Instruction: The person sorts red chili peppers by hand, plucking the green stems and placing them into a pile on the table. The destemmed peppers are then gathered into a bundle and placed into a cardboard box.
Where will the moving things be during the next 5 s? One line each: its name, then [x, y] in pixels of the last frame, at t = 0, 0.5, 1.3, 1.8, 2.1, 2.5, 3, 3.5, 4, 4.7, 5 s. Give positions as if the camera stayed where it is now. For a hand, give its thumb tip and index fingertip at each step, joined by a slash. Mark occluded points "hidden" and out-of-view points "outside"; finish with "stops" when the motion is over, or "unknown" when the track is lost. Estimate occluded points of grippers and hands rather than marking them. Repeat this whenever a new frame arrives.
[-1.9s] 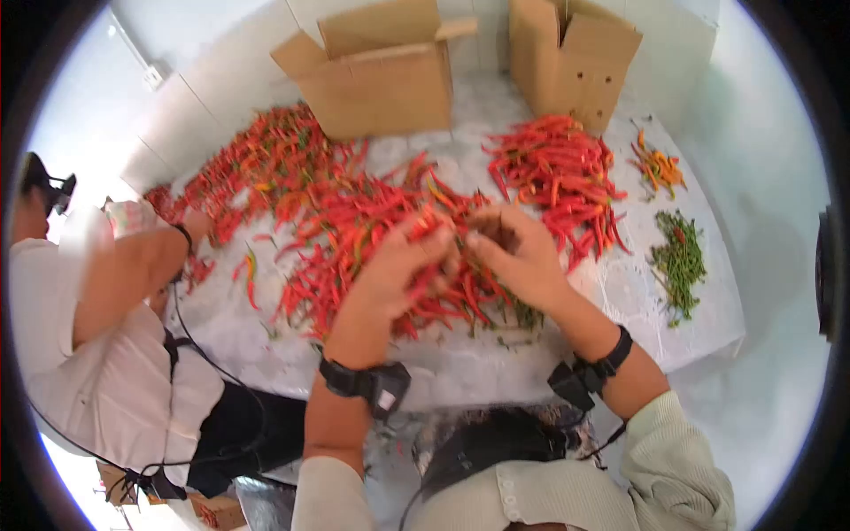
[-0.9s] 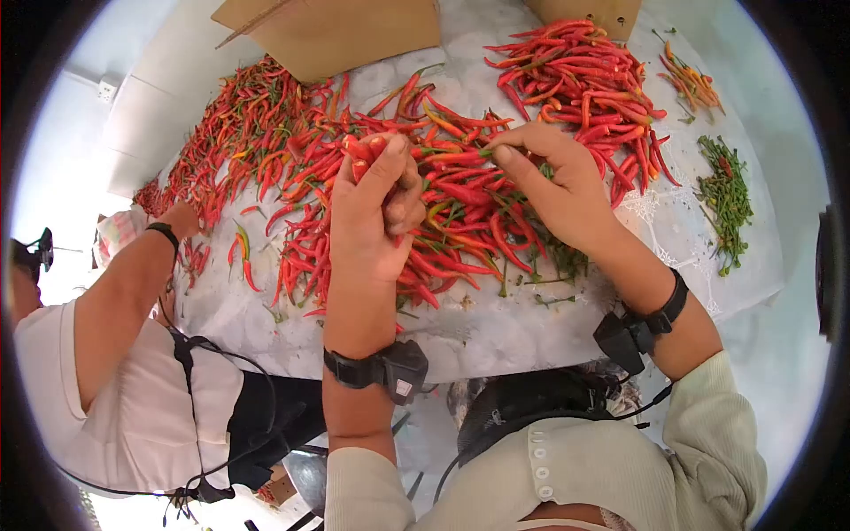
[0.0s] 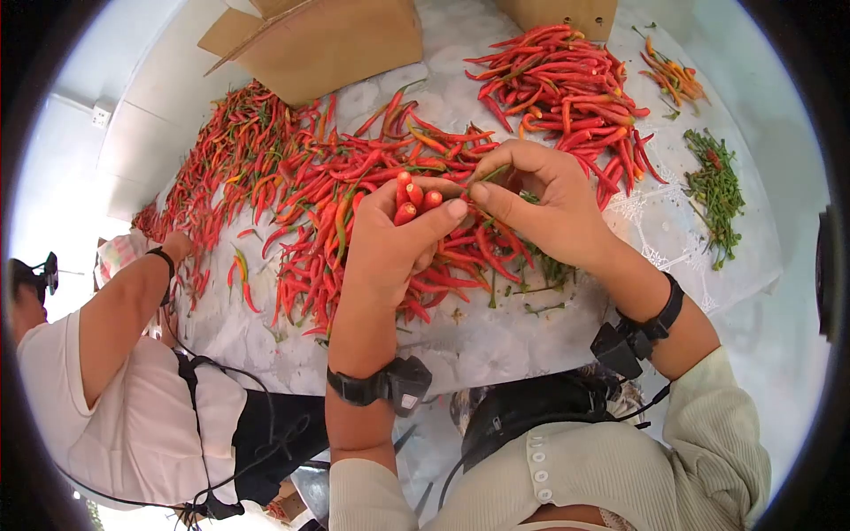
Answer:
bunch of destemmed red chilies: [413, 202] [420, 206] [427, 202] [412, 194] [414, 195] [377, 182] [369, 183] [358, 179] [416, 197] [428, 204] [430, 206]
red-orange chili pepper: [448, 219] [456, 233] [455, 233] [449, 219] [456, 213] [546, 104] hidden hidden hidden hidden hidden
red chili pepper: hidden hidden hidden hidden hidden hidden [452, 193] [449, 173] [434, 252] [447, 255] [448, 259]
left hand: [461, 205]/[451, 190] [460, 217]/[456, 199] [458, 212]/[461, 200] [449, 195]/[446, 185] [446, 192]/[438, 187] [404, 170]/[406, 183] [401, 170]/[395, 181] [384, 164]/[388, 175] [454, 196]/[452, 188] [468, 216]/[459, 204] [469, 224]/[462, 207]
right hand: [481, 190]/[479, 183] [482, 191]/[476, 202] [493, 177]/[484, 190] [495, 212]/[500, 204] [473, 229]/[477, 212] [562, 100]/[559, 92] [493, 188]/[490, 165] [497, 161]/[495, 150] [484, 195]/[482, 185] [481, 194]/[482, 210] [482, 186]/[480, 212]

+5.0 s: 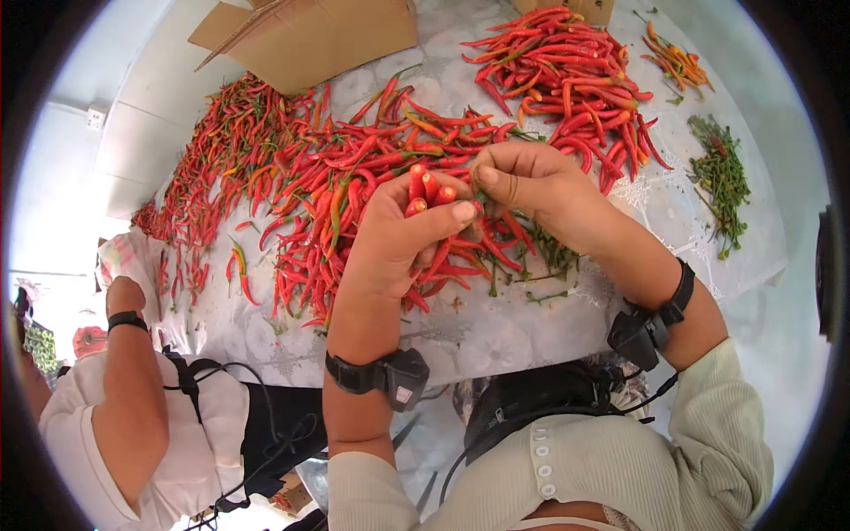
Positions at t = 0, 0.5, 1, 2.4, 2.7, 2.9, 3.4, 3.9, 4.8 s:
bunch of destemmed red chilies: [425, 192] [431, 188] [434, 186] [417, 187] [426, 194] [429, 198] [434, 199] [428, 196] [402, 175]
red chili pepper: [445, 247] [447, 245] [456, 241] [447, 237] [456, 229] [458, 226] [454, 245] [452, 239] [447, 201]
left hand: [466, 210]/[460, 192] [469, 198]/[460, 185] [470, 192]/[467, 185] [458, 199]/[454, 178] [468, 205]/[458, 178] [470, 205]/[459, 183] [475, 217]/[466, 199] [468, 210]/[459, 194] [436, 170]/[432, 154]
right hand: [479, 171]/[478, 198] [475, 185]/[503, 178] [484, 184]/[515, 183] [480, 188]/[484, 176] [481, 180]/[486, 177] [479, 179]/[482, 186] [479, 173]/[488, 197] [484, 167]/[469, 185] [510, 135]/[517, 133]

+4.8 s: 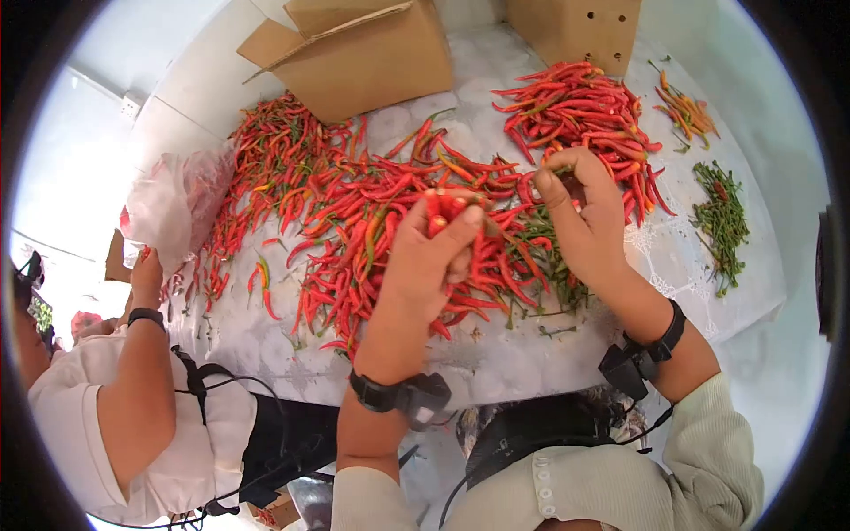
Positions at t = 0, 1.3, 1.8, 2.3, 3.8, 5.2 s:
bunch of destemmed red chilies: [442, 212] [465, 225] [450, 216] [441, 216] [424, 202] [452, 218]
red chili pepper: [479, 239] [505, 228] [488, 236] [480, 238] [610, 141] hidden
left hand: [473, 211]/[469, 197] [502, 227]/[493, 216] [478, 218]/[482, 202] [470, 219]/[477, 203] [447, 198]/[447, 205] [492, 231]/[478, 212]
right hand: [537, 185]/[543, 183] [527, 197]/[521, 195] [526, 198]/[526, 211] [517, 217]/[518, 201] [622, 120]/[634, 106] [513, 226]/[515, 209]

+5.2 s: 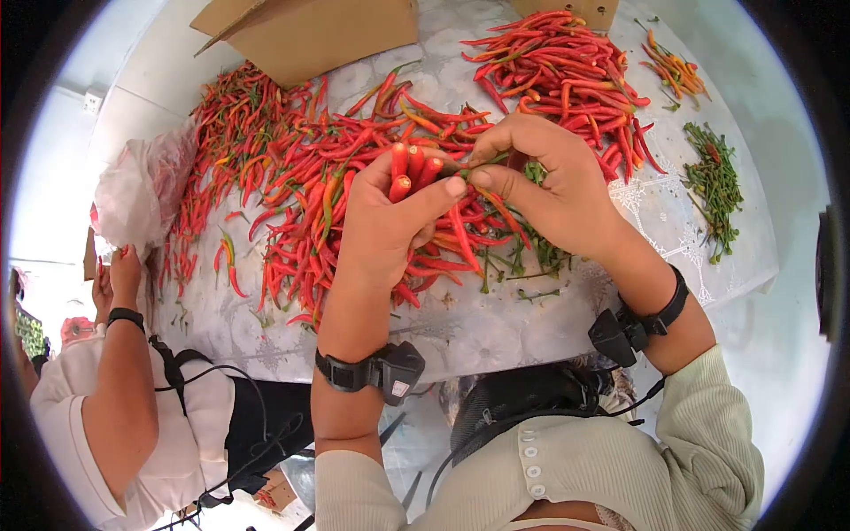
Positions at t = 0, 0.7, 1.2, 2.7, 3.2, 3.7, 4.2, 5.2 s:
bunch of destemmed red chilies: [410, 171] [420, 179] [398, 169] [404, 166] [402, 162] [396, 157] [398, 158] [422, 176]
slender red chili pepper: [461, 232] [462, 240] [448, 223] [595, 108] [592, 102] hidden hidden hidden
thin orange chili pepper: [502, 212] [502, 212] [502, 212] [502, 212] [502, 212] [500, 199] [458, 197] [444, 236]
left hand: [457, 183]/[442, 163] [465, 194]/[453, 168] [441, 178]/[437, 154] [438, 169]/[433, 161] [434, 165]/[429, 164] [423, 154]/[427, 160] [426, 156]/[430, 158] [463, 192]/[452, 174]
right hand: [482, 177]/[484, 158] [478, 167]/[475, 183] [498, 149]/[493, 164] [596, 69]/[596, 64] [607, 66]/[604, 66] [508, 219]/[525, 205] [484, 186]/[478, 174] [481, 186]/[481, 170]

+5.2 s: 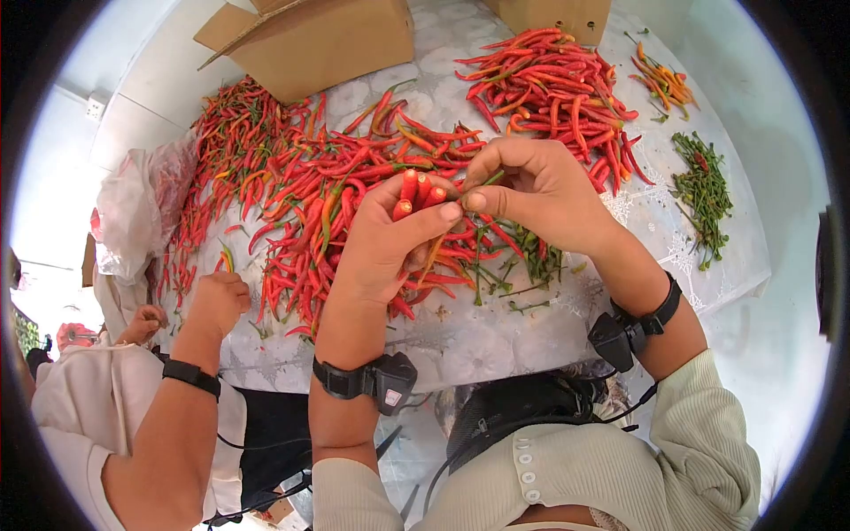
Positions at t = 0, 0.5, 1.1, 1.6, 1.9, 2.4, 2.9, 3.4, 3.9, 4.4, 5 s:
bunch of destemmed red chilies: [416, 194] [421, 201] [414, 200] [412, 195] [410, 194] [408, 192] [407, 183] [410, 180] [404, 180] [401, 177] [381, 176]
thin orange chili pepper: [434, 250] [440, 257] [443, 249] [448, 242] [449, 238] [506, 134] [511, 146] [579, 65] hidden hidden hidden
plump curved red chili pepper: hidden hidden hidden hidden hidden hidden hidden [514, 157] [500, 157] [472, 184] [450, 214]
left hand: [454, 209]/[444, 191] [458, 219]/[451, 200] [452, 214]/[448, 194] [449, 205]/[430, 192] [445, 199]/[432, 187] [445, 202]/[433, 189] [436, 189]/[432, 187] [432, 184]/[434, 187] [424, 177]/[432, 184] [422, 172]/[431, 183] [418, 174]/[411, 169]
right hand: [471, 203]/[471, 188] [469, 195]/[469, 205] [495, 153]/[493, 178] [465, 225]/[472, 209] [467, 213]/[461, 197] [533, 109]/[525, 106] [517, 122]/[513, 125] [596, 86]/[575, 91] [508, 194]/[522, 173] [506, 182]/[514, 165] [481, 174]/[474, 181]

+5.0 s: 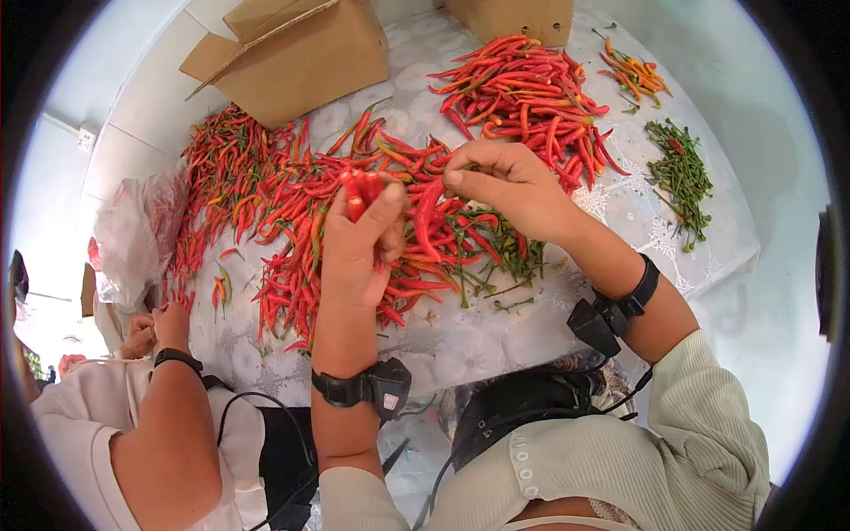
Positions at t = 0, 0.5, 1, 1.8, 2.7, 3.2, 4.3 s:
bunch of destemmed red chilies: [360, 191] [389, 200] [391, 202] [395, 202] [396, 207] [371, 191] [359, 196]
plump curved red chili pepper: [424, 220] [423, 241] [421, 242] [423, 243] [437, 212] [468, 139] [409, 180]
left hand: [393, 186]/[387, 183] [429, 206]/[414, 194] [425, 210]/[421, 195] [422, 202]/[420, 190] [437, 226]/[419, 202] [394, 190]/[395, 196] [400, 194]/[393, 180]
right hand: [451, 181]/[446, 189] [443, 195]/[443, 193] [448, 181]/[442, 193] [442, 210]/[435, 198] [444, 215]/[439, 208] [485, 117]/[482, 135] [436, 210]/[437, 193]

